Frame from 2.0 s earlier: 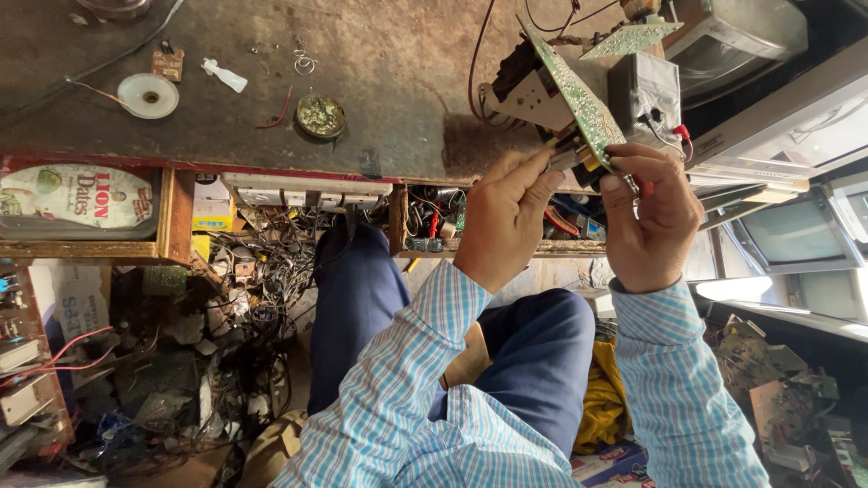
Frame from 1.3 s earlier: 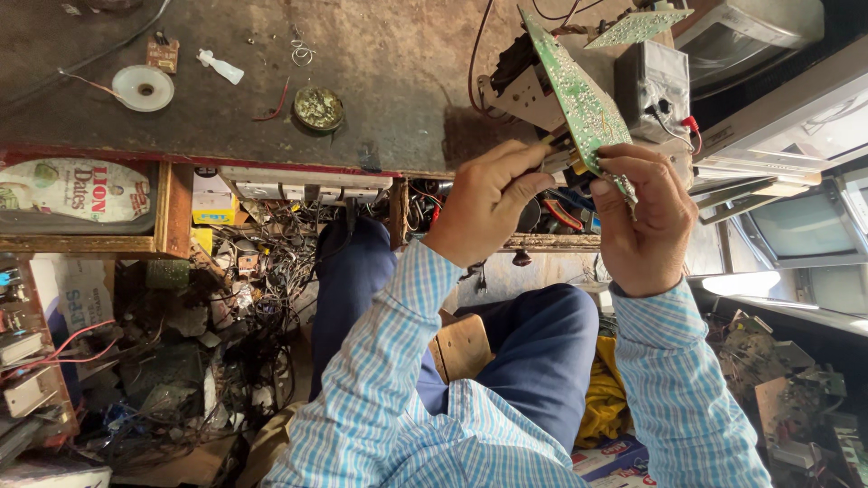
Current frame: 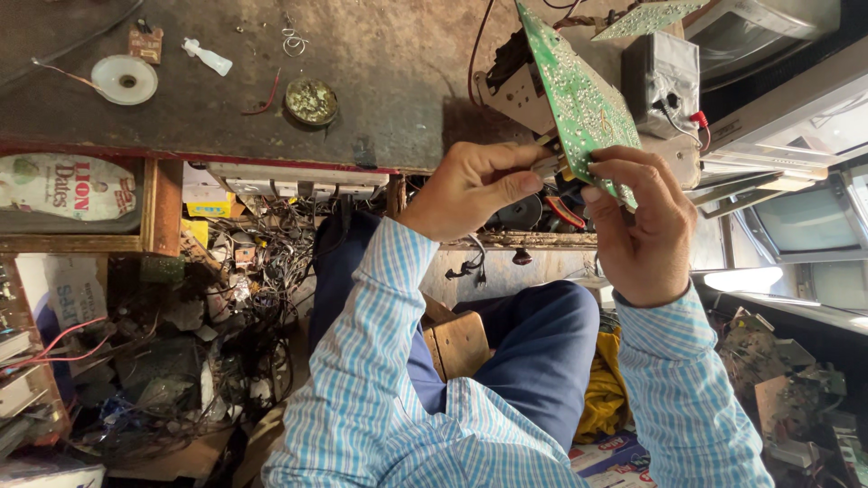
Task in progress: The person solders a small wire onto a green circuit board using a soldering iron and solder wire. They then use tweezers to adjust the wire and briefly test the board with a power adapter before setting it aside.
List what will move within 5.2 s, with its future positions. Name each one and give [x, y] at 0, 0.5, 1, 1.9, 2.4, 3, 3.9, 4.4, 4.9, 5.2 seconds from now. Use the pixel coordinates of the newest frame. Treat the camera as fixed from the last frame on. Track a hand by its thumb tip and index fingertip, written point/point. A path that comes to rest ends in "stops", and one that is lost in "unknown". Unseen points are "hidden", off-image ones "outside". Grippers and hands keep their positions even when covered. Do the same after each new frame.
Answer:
large green circuit board: [580, 95] [582, 97] [584, 96] [580, 100] [577, 102] [552, 89] [541, 130] stops
black power cord with two-pin plug: hidden hidden hidden hidden hidden hidden [506, 335] [322, 275] [303, 419] [297, 367]
left hand: [540, 182]/[557, 151] [536, 183]/[544, 151] [541, 184]/[541, 154] [530, 187]/[537, 159] [520, 169]/[526, 162] [485, 162]/[448, 122] [492, 309]/[502, 319] [592, 467]/[602, 427] [76, 448]/[98, 440] [266, 389]/[262, 363]
right hand: [592, 184]/[599, 167] [590, 185]/[598, 172] [594, 182]/[603, 173] [580, 190]/[586, 173] [555, 197]/[559, 178] [521, 201]/[511, 182] [518, 346]/[517, 303] outside/[462, 442] [549, 364]/[542, 349] [424, 429]/[419, 397]

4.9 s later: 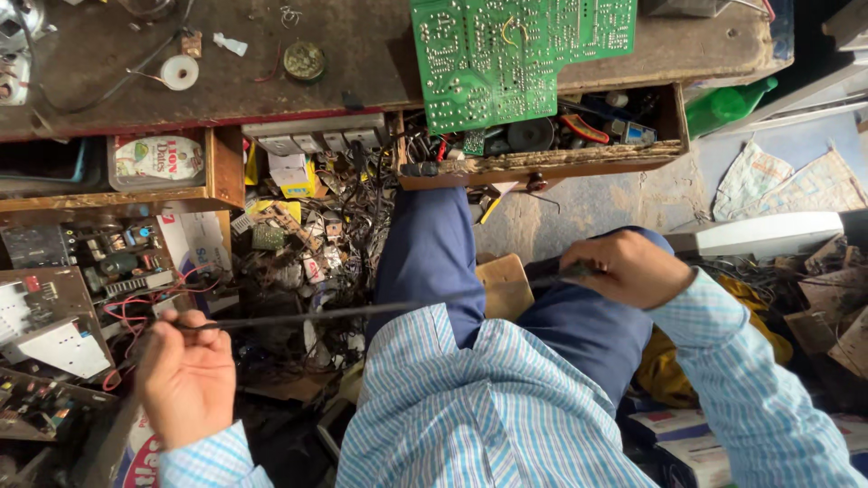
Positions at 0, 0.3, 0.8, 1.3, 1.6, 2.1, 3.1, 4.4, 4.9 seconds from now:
black power cord with two-pin plug: [319, 316] [320, 280] [322, 233] [424, 277] [423, 276] [425, 273] [405, 135] stops
left hand: [174, 324]/[189, 323] [305, 301]/[307, 286] [331, 250]/[344, 270] [429, 284]/[413, 300] [430, 282]/[411, 300] [432, 280]/[412, 300] [428, 157]/[425, 146] [430, 167]/[430, 155] [432, 166]/[429, 150]
right hand: [565, 282]/[560, 269] [417, 328]/[411, 301] [491, 263]/[486, 249] [615, 267]/[615, 271] [615, 247]/[614, 255] [618, 249]/[617, 257] [503, 107]/[532, 43] [509, 122]/[529, 77] [510, 121]/[523, 76]

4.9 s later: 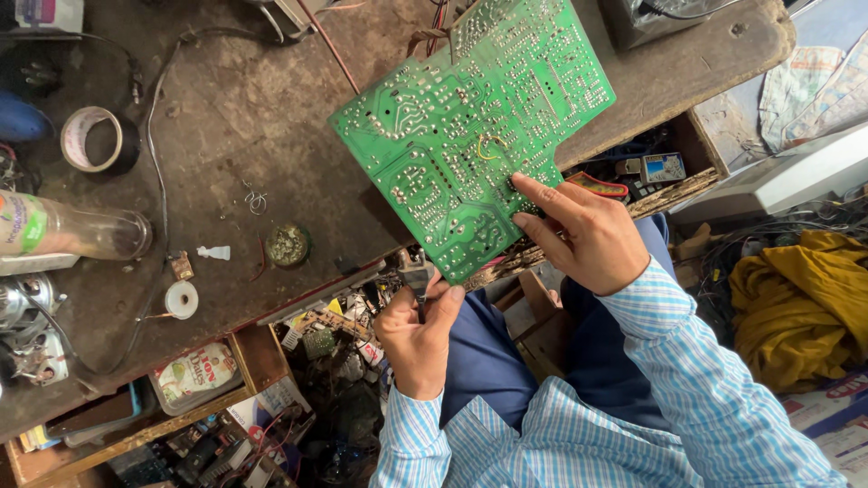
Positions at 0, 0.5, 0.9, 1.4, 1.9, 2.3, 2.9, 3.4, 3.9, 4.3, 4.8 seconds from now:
black power cord with two-pin plug: [415, 277] [421, 281] [427, 286] [415, 280] [346, 283] [334, 331] [318, 321] [312, 305] [354, 275] hidden hidden
left hand: [455, 290]/[445, 273] [467, 297]/[454, 285] [472, 301]/[461, 285] [461, 295]/[448, 278] [371, 302]/[374, 289] [341, 335]/[345, 343] [310, 317]/[341, 316] [305, 305]/[319, 304] [306, 327]/[320, 293] [306, 326]/[333, 290] outside
right hand: [520, 225]/[517, 175] [527, 229]/[520, 179] [533, 228]/[524, 178] [526, 227]/[520, 178] [530, 294]/[523, 253] [611, 321]/[608, 302] [607, 318]/[606, 296] [598, 319]/[596, 295] [609, 322]/[608, 300] [603, 330]/[600, 307] [682, 416]/[723, 447]

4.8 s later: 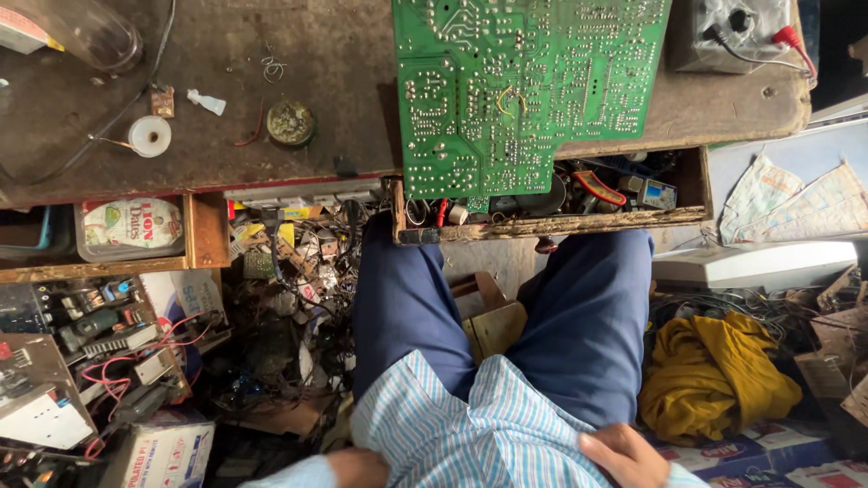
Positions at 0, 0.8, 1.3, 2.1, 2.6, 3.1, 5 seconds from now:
left hand: [365, 466]/[355, 476] [378, 480]/[372, 484] [395, 481]/[393, 480] [378, 462]/[379, 454] [311, 244]/[311, 245] [266, 50]/[262, 46] [283, 19]/[276, 16]
right hand: [582, 431]/[606, 467] [584, 400]/[592, 448] [583, 354]/[589, 394] [578, 352]/[588, 391] [566, 350]/[579, 387] [561, 363]/[577, 401] [543, 245]/[530, 245]

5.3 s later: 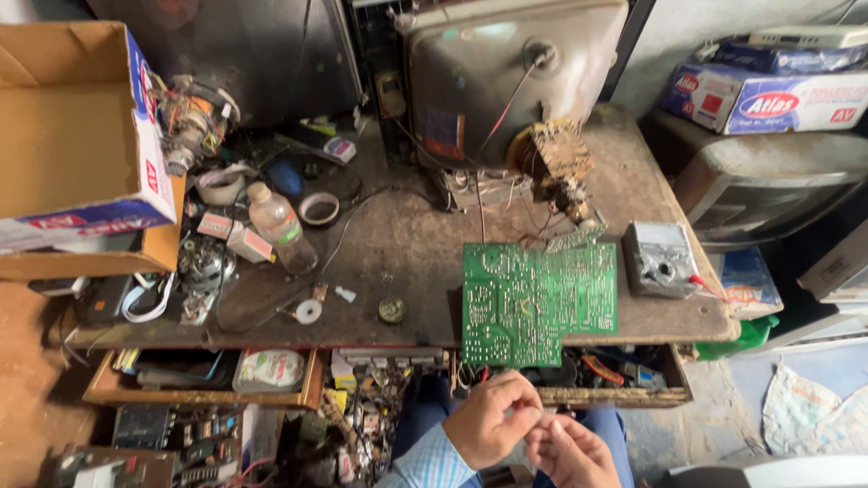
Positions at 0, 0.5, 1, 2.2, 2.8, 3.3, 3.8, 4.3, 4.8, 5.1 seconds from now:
small thin wire piece: [545, 416] outside hidden [532, 420] [555, 361] [551, 333] stops
left hand: [533, 407]/[531, 406] outside [574, 469]/[586, 462] [525, 418]/[529, 413] [476, 440]/[473, 435] [464, 439]/[461, 435] [464, 444]/[462, 440] [463, 442]/[461, 439] [465, 422]/[461, 422] [464, 422]/[461, 423]
right hand: [553, 421]/[536, 415] [554, 484]/[545, 485] [591, 450]/[560, 445] [544, 421]/[535, 422] [553, 368]/[552, 367] [553, 337]/[556, 339] [552, 337]/[556, 339] [555, 339]/[560, 342] [555, 331]/[566, 333] [552, 329]/[564, 329]

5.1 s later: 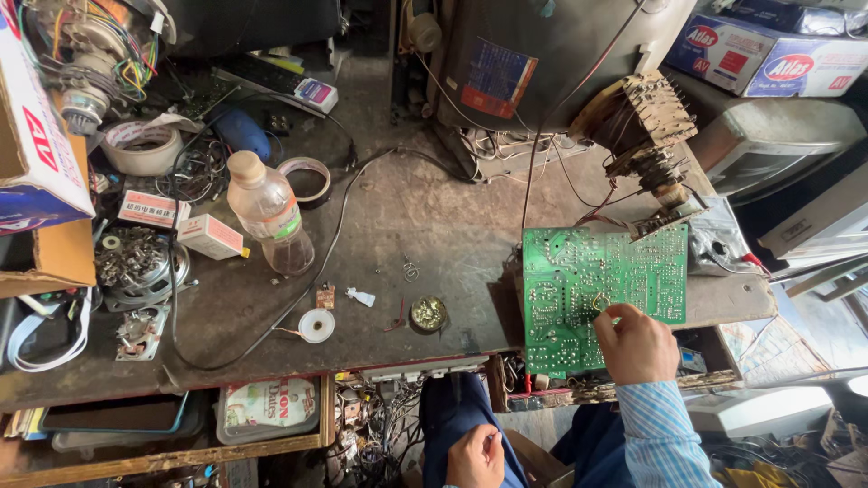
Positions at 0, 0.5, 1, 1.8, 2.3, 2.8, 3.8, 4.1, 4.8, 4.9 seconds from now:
coiled piece of solder wire: [410, 271] [410, 271] [410, 271] [410, 271] [393, 275] [392, 259] [390, 225] stops
small thin wire piece: [598, 312] hidden hidden hidden hidden hidden hidden [589, 451] [617, 481] [623, 486]
left hand: [502, 422]/[499, 423] [503, 428]/[499, 428] [506, 428]/[502, 427] [502, 428]/[498, 428] [503, 428]/[498, 427] [503, 429]/[499, 428] [523, 452]/[512, 454] [597, 458]/[594, 449] [626, 486]/[629, 481] outside/[632, 483]
right hand: [600, 315]/[608, 312] [615, 311]/[621, 310] [394, 282]/[396, 276] [404, 252]/[396, 244] [391, 274]/[377, 260] [398, 242]/[397, 234] [550, 428]/[545, 435] [596, 457]/[587, 462] [613, 487]/outside outside

